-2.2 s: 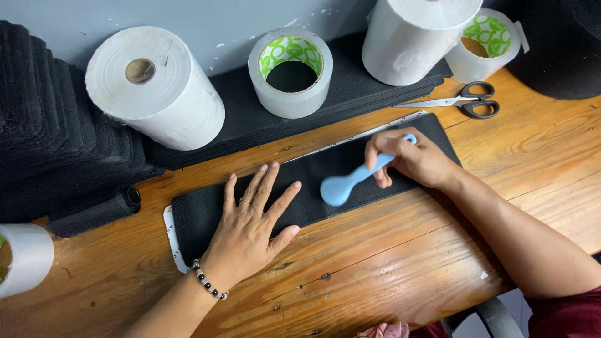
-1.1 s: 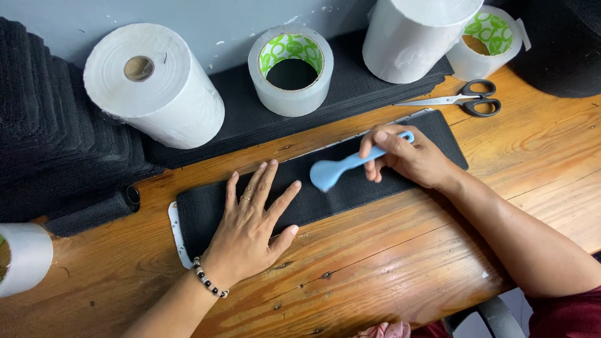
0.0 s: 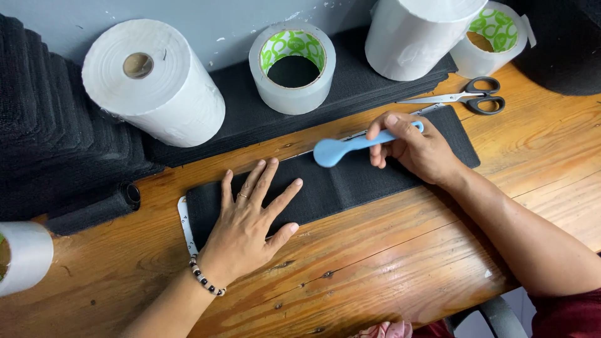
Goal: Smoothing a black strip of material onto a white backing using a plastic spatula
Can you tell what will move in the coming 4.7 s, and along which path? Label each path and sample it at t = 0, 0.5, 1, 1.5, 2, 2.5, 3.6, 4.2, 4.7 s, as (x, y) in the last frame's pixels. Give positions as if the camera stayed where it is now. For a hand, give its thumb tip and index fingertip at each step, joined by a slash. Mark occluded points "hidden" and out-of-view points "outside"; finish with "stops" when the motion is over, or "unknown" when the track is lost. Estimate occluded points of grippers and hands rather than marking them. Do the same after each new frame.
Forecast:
light blue plastic brush-like spatula: (362, 142) (365, 152) (364, 147) (366, 135) (367, 139) (373, 174) (371, 177) (366, 160) (367, 158)
right hand: (388, 117)/(368, 139) (387, 122)/(373, 148) (388, 121)/(371, 146) (391, 113)/(373, 132) (392, 115)/(374, 136) (384, 141)/(381, 171) (380, 144)/(378, 174) (386, 129)/(372, 157) (387, 126)/(373, 155)

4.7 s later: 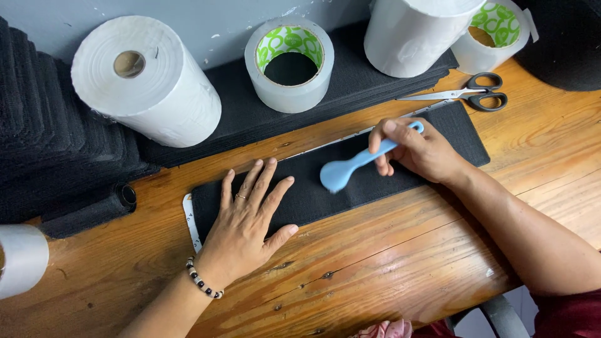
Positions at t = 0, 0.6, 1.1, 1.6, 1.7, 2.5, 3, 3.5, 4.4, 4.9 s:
light blue plastic brush-like spatula: (366, 157) (369, 139) (370, 156) (371, 164) (370, 138) (370, 169) (370, 174) (364, 157) (361, 138) (356, 138)
black fabric strip: (340, 175) (344, 175) (346, 173) (346, 173) (346, 174) (346, 172) (348, 172) (350, 172) stops
white printed backing sheet: (332, 177) (336, 176) (338, 175) (339, 175) (339, 176) (339, 175) (340, 174) (341, 174) stops
right hand: (387, 123)/(372, 153) (393, 111)/(374, 137) (388, 123)/(377, 153) (386, 128)/(378, 161) (395, 110)/(376, 134) (382, 133)/(377, 167) (381, 138)/(377, 170) (386, 125)/(373, 155) (387, 115)/(368, 136) (384, 119)/(364, 138)

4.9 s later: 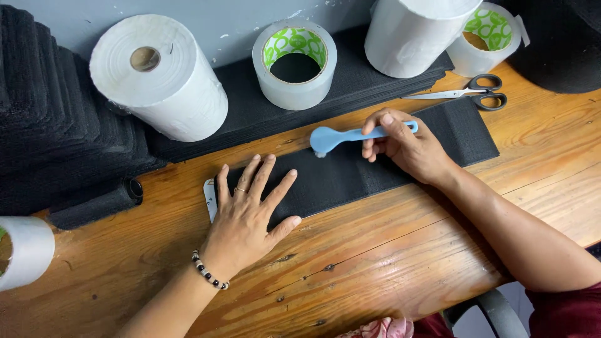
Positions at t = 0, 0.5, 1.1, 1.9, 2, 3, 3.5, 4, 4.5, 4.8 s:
light blue plastic brush-like spatula: (358, 134) (340, 143) (344, 142) (339, 181) (340, 150) (329, 144) (327, 164) (310, 152) (306, 174) (297, 206)
black fabric strip: (355, 166) (359, 166) (361, 165) (370, 160) (370, 161) (378, 156) (380, 156) (375, 159) stops
white printed backing sheet: (347, 170) (351, 170) (352, 169) (361, 165) (362, 165) (370, 163) (373, 163) (369, 166) stops
left hand: (299, 220)/(295, 173) (292, 219)/(295, 172) (288, 216)/(287, 168) (303, 221)/(286, 168) (299, 220)/(288, 171) (291, 224)/(273, 157) (296, 228)/(268, 145) (289, 225)/(269, 148) (249, 195)/(240, 165) (245, 199)/(234, 165)
right hand: (384, 116)/(365, 134) (362, 115)/(346, 139) (367, 112)/(351, 136) (349, 142)/(344, 173) (359, 121)/(345, 147) (351, 129)/(334, 144) (342, 141)/(329, 161) (327, 135)/(312, 148) (320, 154)/(311, 171) (306, 184)/(302, 202)

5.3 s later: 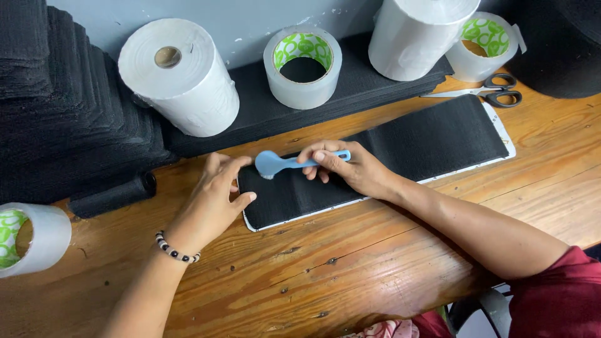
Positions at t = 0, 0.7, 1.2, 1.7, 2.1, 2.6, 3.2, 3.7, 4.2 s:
light blue plastic brush-like spatula: (297, 162) (326, 149) (328, 169) (326, 172) (315, 151) (327, 140) (328, 137) (313, 155) (300, 162)
black fabric strip: (372, 161) (353, 168) (344, 168) (359, 164) (369, 159) (373, 156) stops
white printed backing sheet: (377, 166) (361, 171) (354, 170) (369, 167) (377, 162) (381, 162) stops
left hand: (250, 197)/(249, 161) (250, 217)/(248, 160) (289, 211)/(273, 157) (284, 212)/(275, 144) (283, 213)/(271, 135) (259, 197)/(263, 162) (257, 195)/(254, 157) (267, 210)/(260, 160) (277, 228)/(260, 169)
right hand: (315, 153)/(300, 162) (343, 119)/(329, 143) (335, 136)/(329, 163) (331, 139)/(330, 171) (333, 132)/(319, 150) (346, 118)/(331, 135) (347, 116)/(331, 132) (331, 135)/(318, 152) (316, 147)/(303, 162)

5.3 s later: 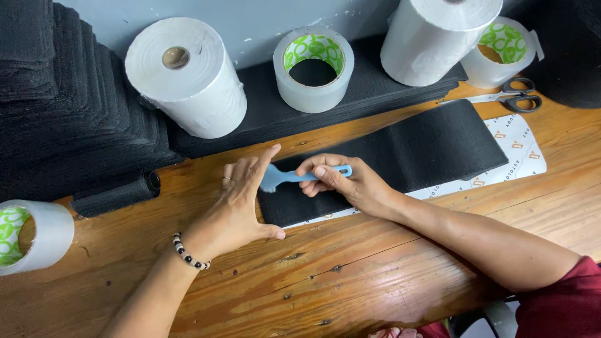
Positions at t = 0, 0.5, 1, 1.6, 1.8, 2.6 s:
light blue plastic brush-like spatula: (299, 176) (319, 159) (323, 187) (329, 194) (328, 152) (328, 164)
black fabric strip: (379, 163) (369, 165) (368, 166) (360, 167) (352, 168) (339, 166)
white printed backing sheet: (399, 176) (392, 177) (390, 178) (380, 178) (374, 178) (361, 174)
left hand: (289, 235)/(275, 142) (270, 234)/(264, 164) (286, 227)/(275, 159) (296, 228)/(276, 158) (284, 227)/(269, 158) (280, 222)/(276, 159)
right hand: (314, 167)/(300, 175) (339, 134)/(324, 152) (334, 155)/(323, 181) (335, 156)/(325, 188) (350, 127)/(328, 145) (346, 136)/(324, 159)

